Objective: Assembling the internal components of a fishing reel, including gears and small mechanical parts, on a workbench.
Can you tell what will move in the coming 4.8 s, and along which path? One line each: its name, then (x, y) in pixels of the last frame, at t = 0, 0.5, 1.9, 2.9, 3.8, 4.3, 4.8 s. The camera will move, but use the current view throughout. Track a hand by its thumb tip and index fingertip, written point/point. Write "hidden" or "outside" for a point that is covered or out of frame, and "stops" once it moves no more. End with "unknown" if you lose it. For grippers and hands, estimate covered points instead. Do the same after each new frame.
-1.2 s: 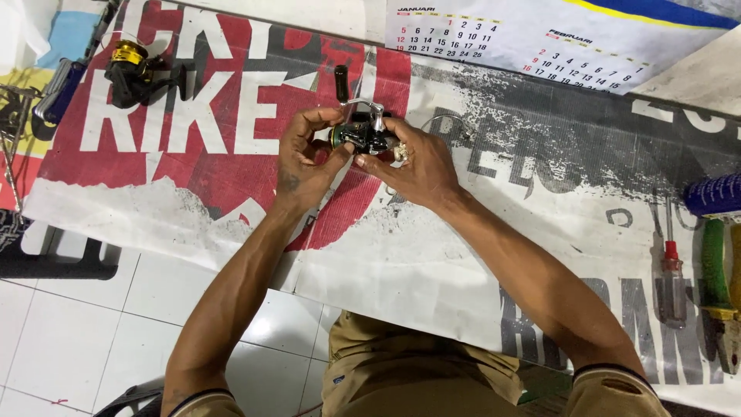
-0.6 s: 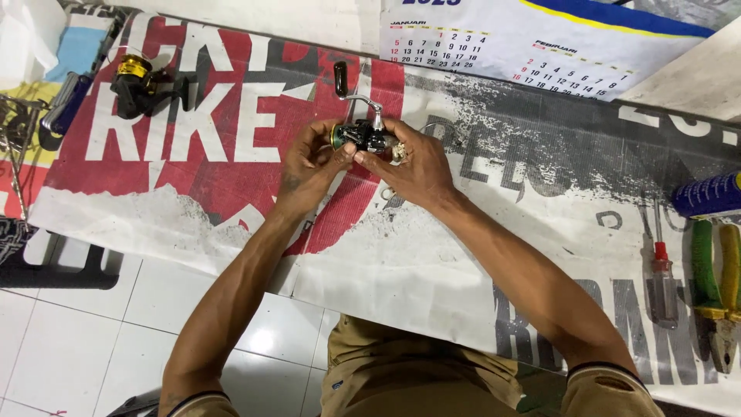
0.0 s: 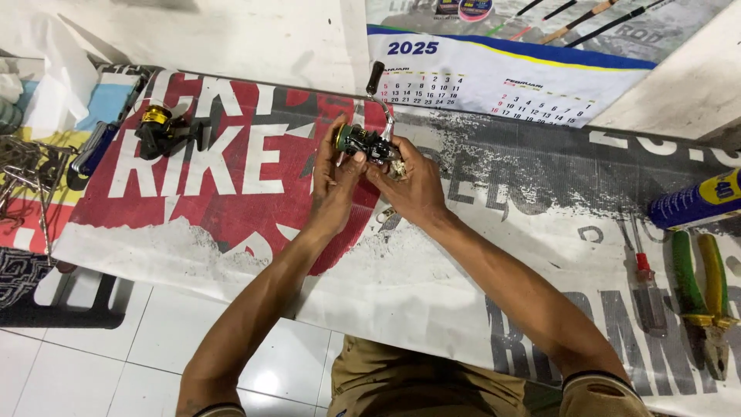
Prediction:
black fishing reel with green spool: (366, 144) (359, 144) (335, 159) (340, 162) (336, 157) stops
crumpled white tissue wad: (398, 168) (389, 177) hidden (371, 153) (364, 146) (360, 157) (359, 162)
left hand: (359, 153)/(341, 117) (344, 140)/(335, 102) (347, 156)/(311, 117) (347, 157)/(312, 115) (339, 159)/(312, 109) (344, 157)/(323, 115) (326, 149)/(316, 107)
right hand: (365, 166)/(376, 139) (360, 181)/(367, 163) (341, 145)/(327, 148) (345, 155)/(336, 153) (341, 144)/(334, 139) (343, 150)/(333, 148) (346, 152)/(328, 152)

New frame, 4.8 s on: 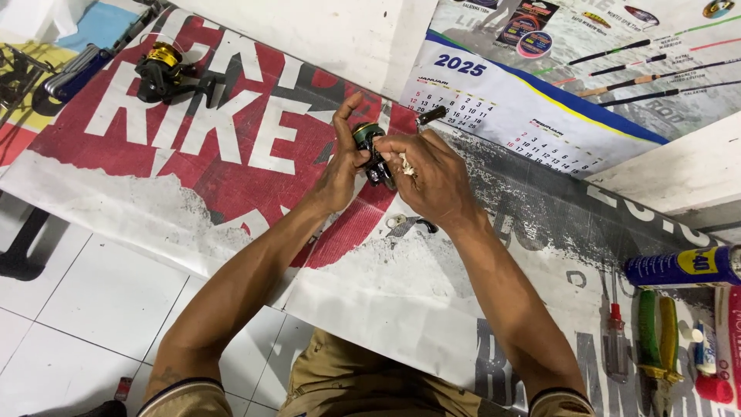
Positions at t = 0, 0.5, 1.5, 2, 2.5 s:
crumpled white tissue wad: (406, 164) (410, 163) (420, 153) (401, 164) (405, 180)
left hand: (363, 141)/(359, 96) (372, 150)/(361, 95) (370, 155)/(355, 93) stops
right hand: (393, 151)/(378, 146) (390, 149)/(380, 147) (394, 142)/(386, 138) (383, 155)/(375, 151) (385, 164)/(373, 156)

